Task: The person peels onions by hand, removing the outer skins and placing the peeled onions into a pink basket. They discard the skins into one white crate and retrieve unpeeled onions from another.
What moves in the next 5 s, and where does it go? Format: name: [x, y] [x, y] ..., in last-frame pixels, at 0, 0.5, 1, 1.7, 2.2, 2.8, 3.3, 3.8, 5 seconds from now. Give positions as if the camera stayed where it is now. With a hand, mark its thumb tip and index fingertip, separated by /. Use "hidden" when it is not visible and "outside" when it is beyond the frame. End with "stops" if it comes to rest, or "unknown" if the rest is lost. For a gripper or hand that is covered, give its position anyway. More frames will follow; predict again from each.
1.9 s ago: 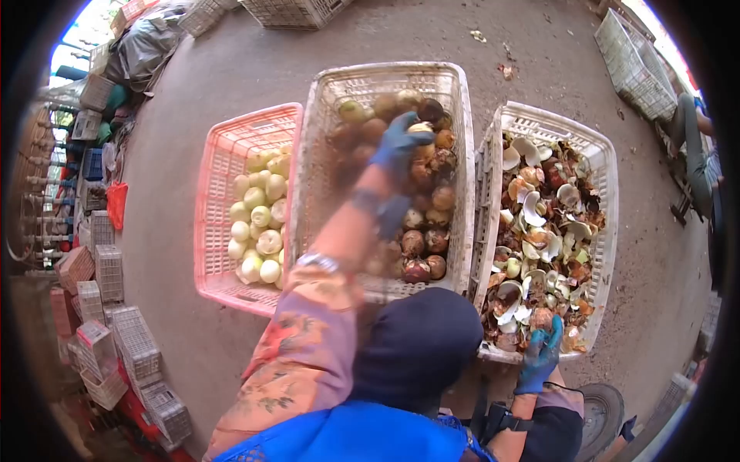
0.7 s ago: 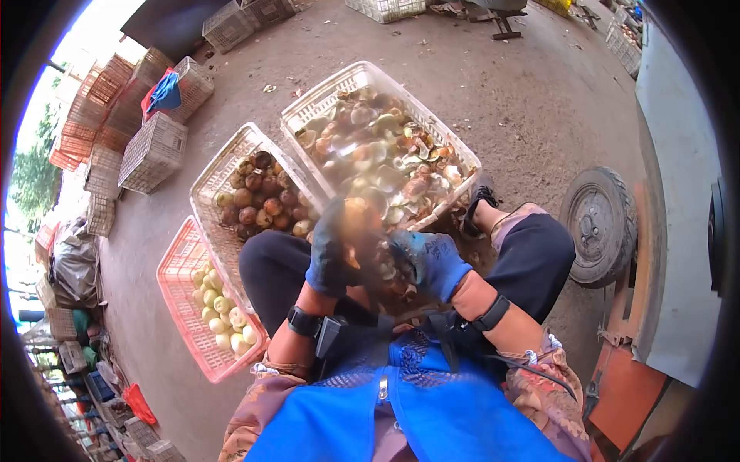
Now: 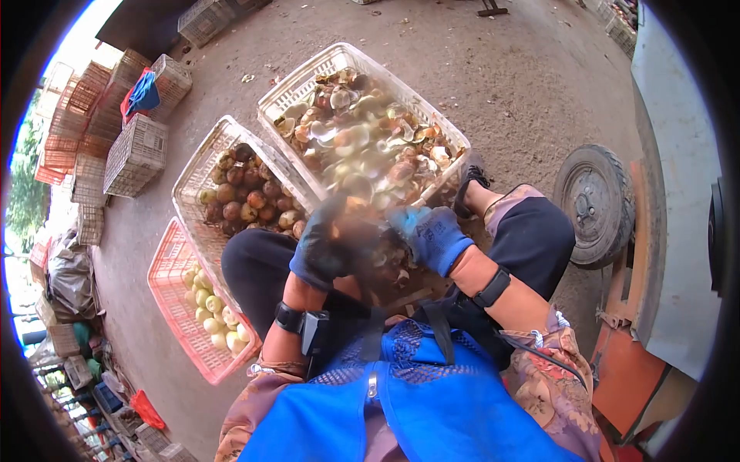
yellow onion: [355, 218] [367, 211] [367, 193] [360, 187] [361, 192] [355, 196] [358, 193] [356, 198] [356, 190]
small paring knife: [385, 221] hidden hidden [434, 135] hidden hidden hidden hidden hidden
left hand: [333, 203]/[353, 198] [354, 200]/[364, 198] [351, 199]/[362, 195] [357, 210]/[350, 190] [339, 189]/[351, 176] [341, 191]/[344, 176] [359, 218]/[347, 185] [358, 208]/[340, 180] [349, 192]/[353, 181]
right hand: [396, 235]/[398, 223] [398, 223]/[397, 215] [385, 213]/[386, 206] [409, 157]/[405, 155] [381, 209]/[389, 171] [378, 229]/[381, 222] [372, 221]/[374, 212] [371, 238]/[377, 216] [379, 214]/[382, 201]

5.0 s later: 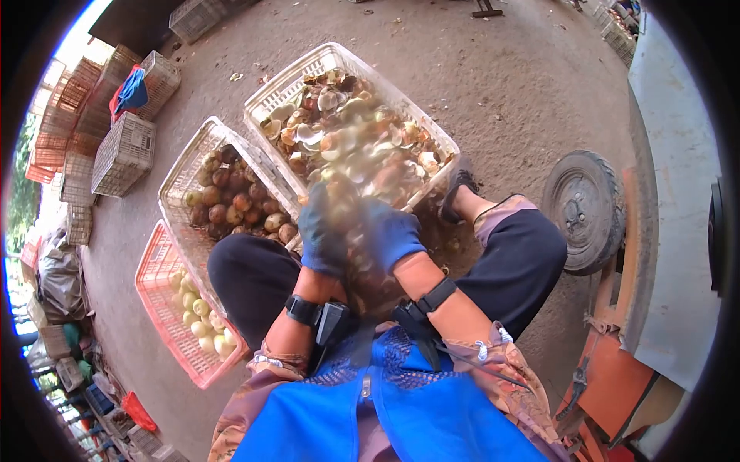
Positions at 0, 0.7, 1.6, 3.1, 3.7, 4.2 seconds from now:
yellow onion: [341, 199] [348, 197] [342, 202] [343, 200] [340, 194] [360, 195]
small paring knife: hidden hidden [369, 229] hidden [387, 191] [398, 171]
left hand: [333, 201]/[338, 189] [348, 206]/[344, 188] [323, 187]/[336, 179] [312, 187]/[335, 183] [326, 213]/[334, 202] [361, 228]/[361, 205]
right hand: [365, 222]/[368, 209] [379, 209]/[375, 191] [368, 237]/[365, 223] [369, 233]/[370, 223] [379, 226]/[378, 228] [385, 201]/[380, 193]

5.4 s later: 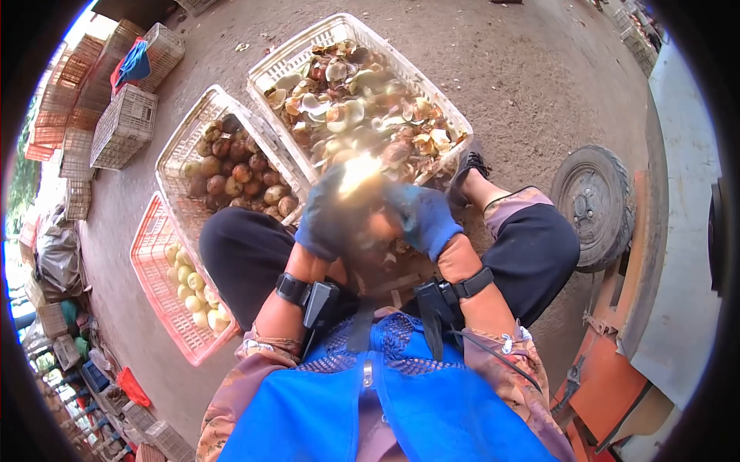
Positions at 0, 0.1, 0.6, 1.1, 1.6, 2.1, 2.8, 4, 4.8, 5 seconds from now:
small paring knife: hidden hidden hidden hidden hidden hidden [402, 151] hidden [414, 168] [409, 159]
left hand: [365, 194]/[360, 164] [367, 197]/[368, 171] [369, 178]/[365, 158] [366, 188]/[361, 164] [358, 184]/[353, 164] [367, 185]/[357, 161] [366, 184]/[365, 159] [349, 199]/[350, 183] [366, 209]/[365, 182] [374, 199]/[375, 170]
right hand: [387, 209]/[377, 182] [388, 208]/[375, 182] [385, 193]/[380, 189] [384, 206]/[385, 198] [385, 201]/[387, 193] [386, 205]/[388, 197] [381, 189]/[378, 172] [389, 199]/[387, 177] [407, 185]/[401, 174] [396, 187]/[390, 171]

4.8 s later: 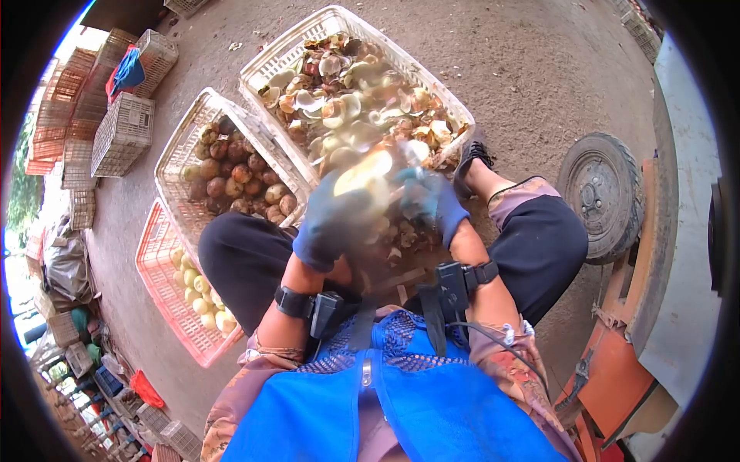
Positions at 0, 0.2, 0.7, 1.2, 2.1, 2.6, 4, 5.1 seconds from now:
yellow onion: [362, 178] [363, 177] [363, 177] [363, 177] [370, 175] [358, 176] [363, 177] [337, 192]
small paring knife: [413, 164] [406, 155] hidden hidden [413, 154] hidden [401, 162] [392, 244]
left hand: [363, 209]/[362, 181] [370, 200]/[371, 169] [362, 206]/[364, 182] [370, 216]/[368, 194] [369, 185]/[366, 159] [330, 178]/[342, 161] [346, 184]/[354, 162] [360, 202]/[342, 168]
right hand: [406, 182]/[400, 171] [394, 185]/[387, 169] [402, 199]/[390, 169] [389, 188]/[387, 178] [392, 174]/[392, 174] [391, 191]/[381, 154] [385, 190]/[381, 171] [370, 207]/[363, 229]

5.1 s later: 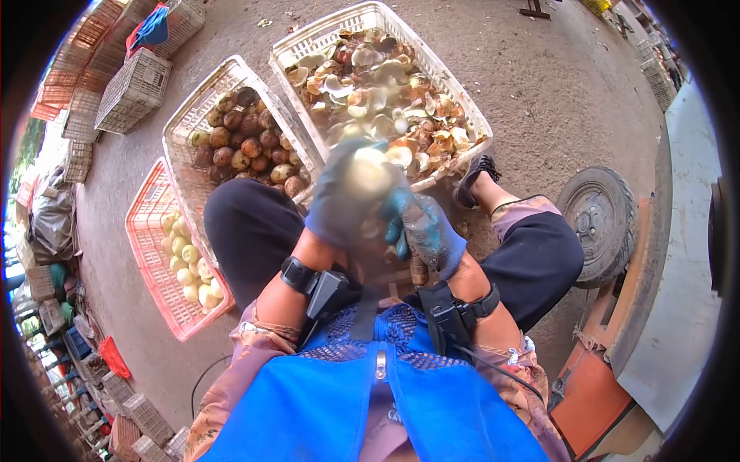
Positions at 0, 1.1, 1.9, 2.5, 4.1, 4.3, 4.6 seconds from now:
small paring knife: [410, 231] [403, 233] [405, 232] [401, 232] [413, 217] [414, 173] [415, 151]
left hand: [391, 185]/[378, 150] [377, 175]/[367, 144] [389, 177]/[383, 152] [390, 181]/[381, 146] [371, 156]/[372, 142] [361, 153]/[376, 147] [375, 154]/[391, 153]
right hand: [397, 192]/[382, 214] [386, 207]/[384, 174] [392, 195]/[389, 171] [396, 186]/[375, 213] [398, 186]/[386, 199] [391, 190]/[396, 176] [400, 172]/[401, 167]

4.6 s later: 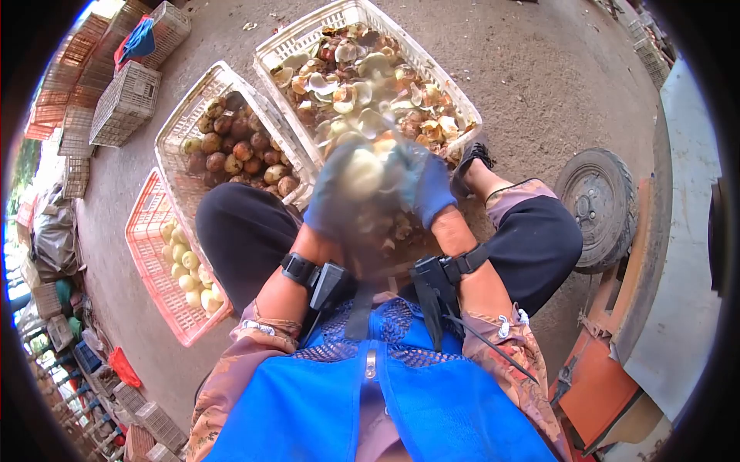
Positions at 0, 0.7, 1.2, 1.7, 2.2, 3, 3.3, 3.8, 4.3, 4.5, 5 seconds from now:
yellow onion: [362, 172] [334, 179] [133, 259] hidden hidden hidden hidden hidden hidden hidden hidden
small paring knife: [400, 143] [371, 163] [417, 195] [452, 184] [435, 194] [432, 200] [430, 205] [431, 199] [407, 179] [374, 250] [365, 223]
dark brown onion: hidden hidden hidden hidden hidden hidden hidden [223, 187] [200, 200] [288, 193] [329, 196]
left hand: [356, 149]/[373, 147] [326, 191]/[332, 147] [152, 259]/[162, 241] [164, 201]/[167, 198] [248, 211]/[238, 207] [251, 226]/[240, 217] [263, 208]/[245, 205] [224, 185]/[226, 181] [161, 196]/[184, 168] [243, 165]/[286, 161] [328, 175]/[330, 166]
right hand: [386, 165]/[387, 160] [359, 178]/[355, 130] [392, 186]/[387, 156] [439, 170]/[431, 165] [426, 182]/[426, 186] [415, 186]/[412, 188] [415, 187]/[414, 189] [417, 187]/[416, 189] [400, 187]/[388, 180] [367, 228]/[359, 205] [367, 229]/[362, 209]

